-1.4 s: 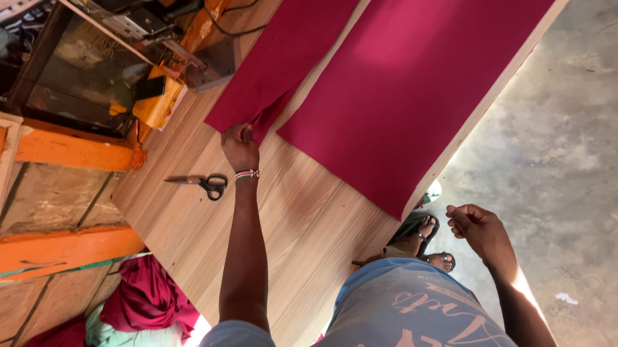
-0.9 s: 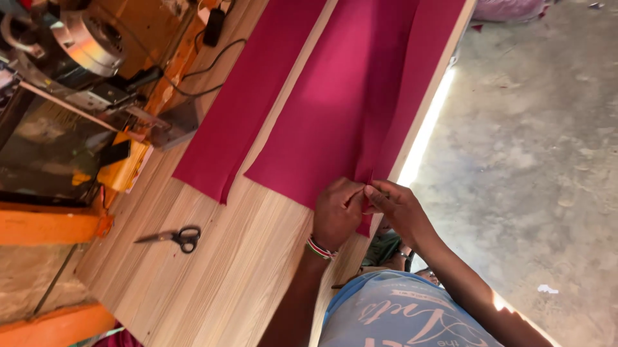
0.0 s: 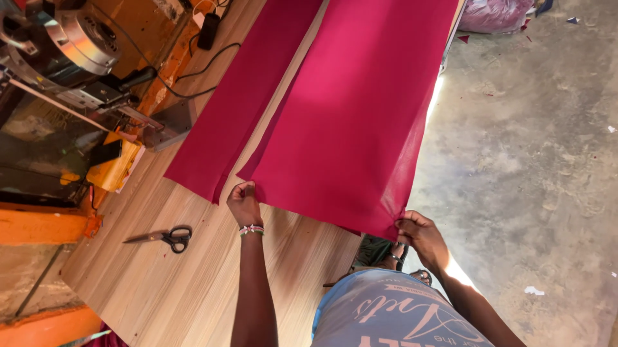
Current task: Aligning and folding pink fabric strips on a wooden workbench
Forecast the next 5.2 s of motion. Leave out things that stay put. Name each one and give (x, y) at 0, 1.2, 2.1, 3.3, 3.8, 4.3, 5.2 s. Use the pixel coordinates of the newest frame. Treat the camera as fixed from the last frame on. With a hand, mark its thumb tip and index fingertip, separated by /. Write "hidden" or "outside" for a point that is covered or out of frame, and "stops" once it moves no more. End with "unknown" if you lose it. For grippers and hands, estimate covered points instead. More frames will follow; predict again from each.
pink fabric sheet: (350, 111) (344, 115) (340, 143) (337, 149) (334, 149) (335, 150) (339, 133)
left hand: (252, 183)/(255, 183) (247, 174)/(245, 176) (240, 173)/(243, 177) stops
right hand: (399, 223)/(396, 216) (364, 230)/(366, 221) (357, 226)/(366, 226) stops

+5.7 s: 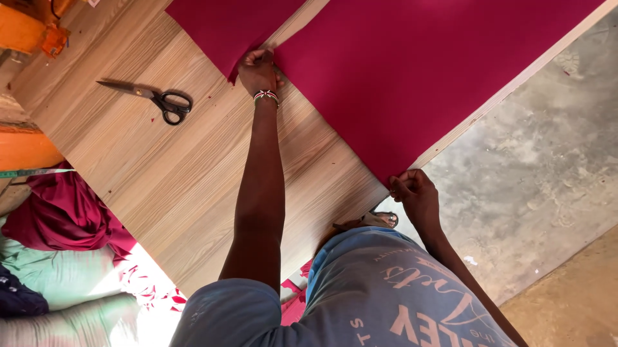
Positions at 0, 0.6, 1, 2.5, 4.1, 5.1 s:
pink fabric sheet: (420, 66) (414, 64) (426, 68) (523, 31) stops
pink fabric sheet: (232, 26) (232, 26) (232, 26) outside outside outside
left hand: (270, 47)/(272, 53) (269, 47)/(271, 52) (268, 51)/(270, 52) (234, 49)/(232, 50) (485, 79)/(527, 95) (400, 145)/(403, 135)
right hand: (391, 177)/(397, 184) (390, 178)/(396, 185) (389, 179)/(396, 185) (420, 175)/(416, 183) outside outside

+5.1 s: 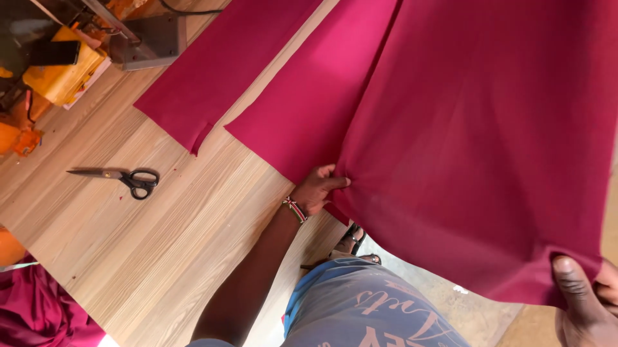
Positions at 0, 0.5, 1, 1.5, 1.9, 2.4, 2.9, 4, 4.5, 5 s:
pink fabric sheet: (483, 130) (401, 117) (354, 120) (347, 123) (340, 127) (341, 132) (340, 130) (341, 121) (349, 110) (378, 93)
left hand: (349, 180)/(351, 172) (276, 138)/(271, 144) (243, 120)/(236, 120) (239, 118)/(238, 119) (240, 118)/(238, 120) (243, 120)/(239, 122) (240, 123)/(237, 124) (232, 125)/(237, 119) (229, 125)/(234, 121) (217, 126)/(219, 123)
right hand: (566, 260)/(569, 254) (426, 242)/(434, 260) (366, 225)/(370, 232) (352, 222)/(354, 226) (354, 221)/(357, 226) (352, 221)/(359, 223) (350, 221)/(358, 224) (350, 220)/(359, 225) (348, 221)/(355, 224) (357, 226)/(362, 236)

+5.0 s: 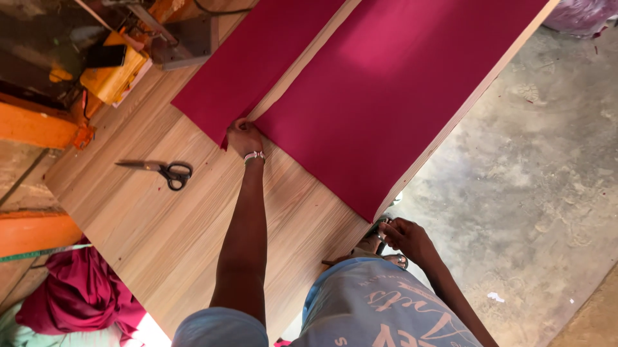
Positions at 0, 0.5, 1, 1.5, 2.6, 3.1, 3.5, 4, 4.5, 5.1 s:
pink fabric sheet: (398, 92) (450, 91) (450, 91) (450, 91) (450, 91) (450, 91) hidden hidden hidden hidden
pink fabric sheet: (253, 66) (269, 43) (276, 33) (286, 28) (512, 61) (484, 85) (422, 73) (420, 69) (404, 95) (393, 103)
left hand: (246, 125)/(247, 122) (225, 137)/(225, 132) (227, 132)/(224, 133) (217, 107)/(221, 108) (422, 197)/(424, 197) (388, 176)/(389, 178) (273, 133)/(279, 131) (271, 129)/(274, 130) (270, 128)/(270, 128) (266, 122)/(265, 128)
right hand: (380, 226)/(386, 237) (405, 224)/(406, 234) (403, 223)/(404, 231) (413, 217)/(415, 230) (427, 183)/(416, 187) (450, 201)/(444, 210) (424, 217)/(419, 222) (400, 214)/(400, 202) (386, 218)/(389, 210) (381, 218)/(383, 219)

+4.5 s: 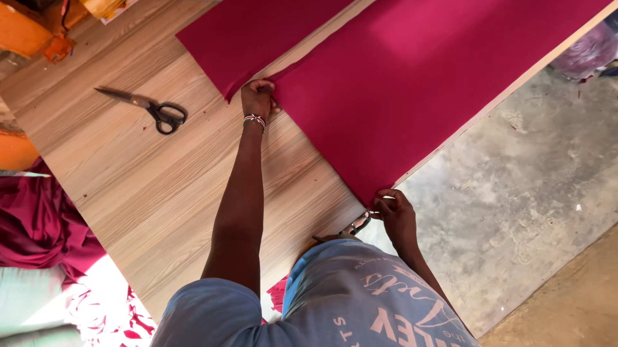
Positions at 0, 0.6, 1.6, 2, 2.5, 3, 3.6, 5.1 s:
pink fabric sheet: (420, 82) (399, 84) (449, 74) (484, 64) (489, 67) (481, 68) (364, 72) (364, 72)
pink fabric sheet: (249, 40) (249, 40) (249, 40) (249, 40) (249, 40) (249, 40) outside outside
left hand: (273, 85)/(273, 85) (271, 78)/(269, 84) (267, 81)/(261, 82) (264, 80)/(259, 81) (262, 83)/(258, 83) (254, 80)/(250, 82) (224, 78)/(225, 79) (407, 170)/(407, 167)
right hand: (375, 200)/(378, 193) (372, 198)/(373, 200) (366, 198)/(370, 197) (367, 195)/(371, 196) (367, 198)/(369, 197) (368, 194)/(368, 196) (401, 207)/(396, 216) (421, 168)/(418, 165)

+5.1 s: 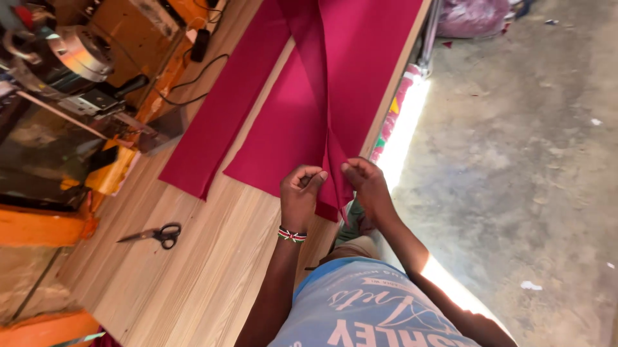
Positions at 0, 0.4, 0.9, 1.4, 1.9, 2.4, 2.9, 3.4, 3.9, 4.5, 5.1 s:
pink fabric sheet: (314, 77) (277, 113) (316, 90) (366, 77) (421, 79) (358, 106) (333, 107) (295, 113) (294, 118) (263, 144) (266, 149)
left hand: (324, 174)/(323, 171) (257, 152)/(254, 150) (338, 202)/(361, 193) (289, 133)/(314, 136) (392, 168)/(406, 169) (315, 174)/(317, 176) (280, 163)/(279, 169) (255, 171)/(254, 173) (245, 173)/(244, 173) (231, 165)/(230, 160) (236, 166)/(233, 169)
right hand: (343, 167)/(343, 167) (366, 192)/(365, 183) (300, 114)/(315, 135) (386, 140)/(387, 150) (442, 142)/(438, 147) (477, 197)/(491, 227) (433, 219)/(436, 229) (406, 213)/(408, 217) (403, 213)/(402, 214) (336, 210)/(341, 212) (334, 217)/(338, 219)

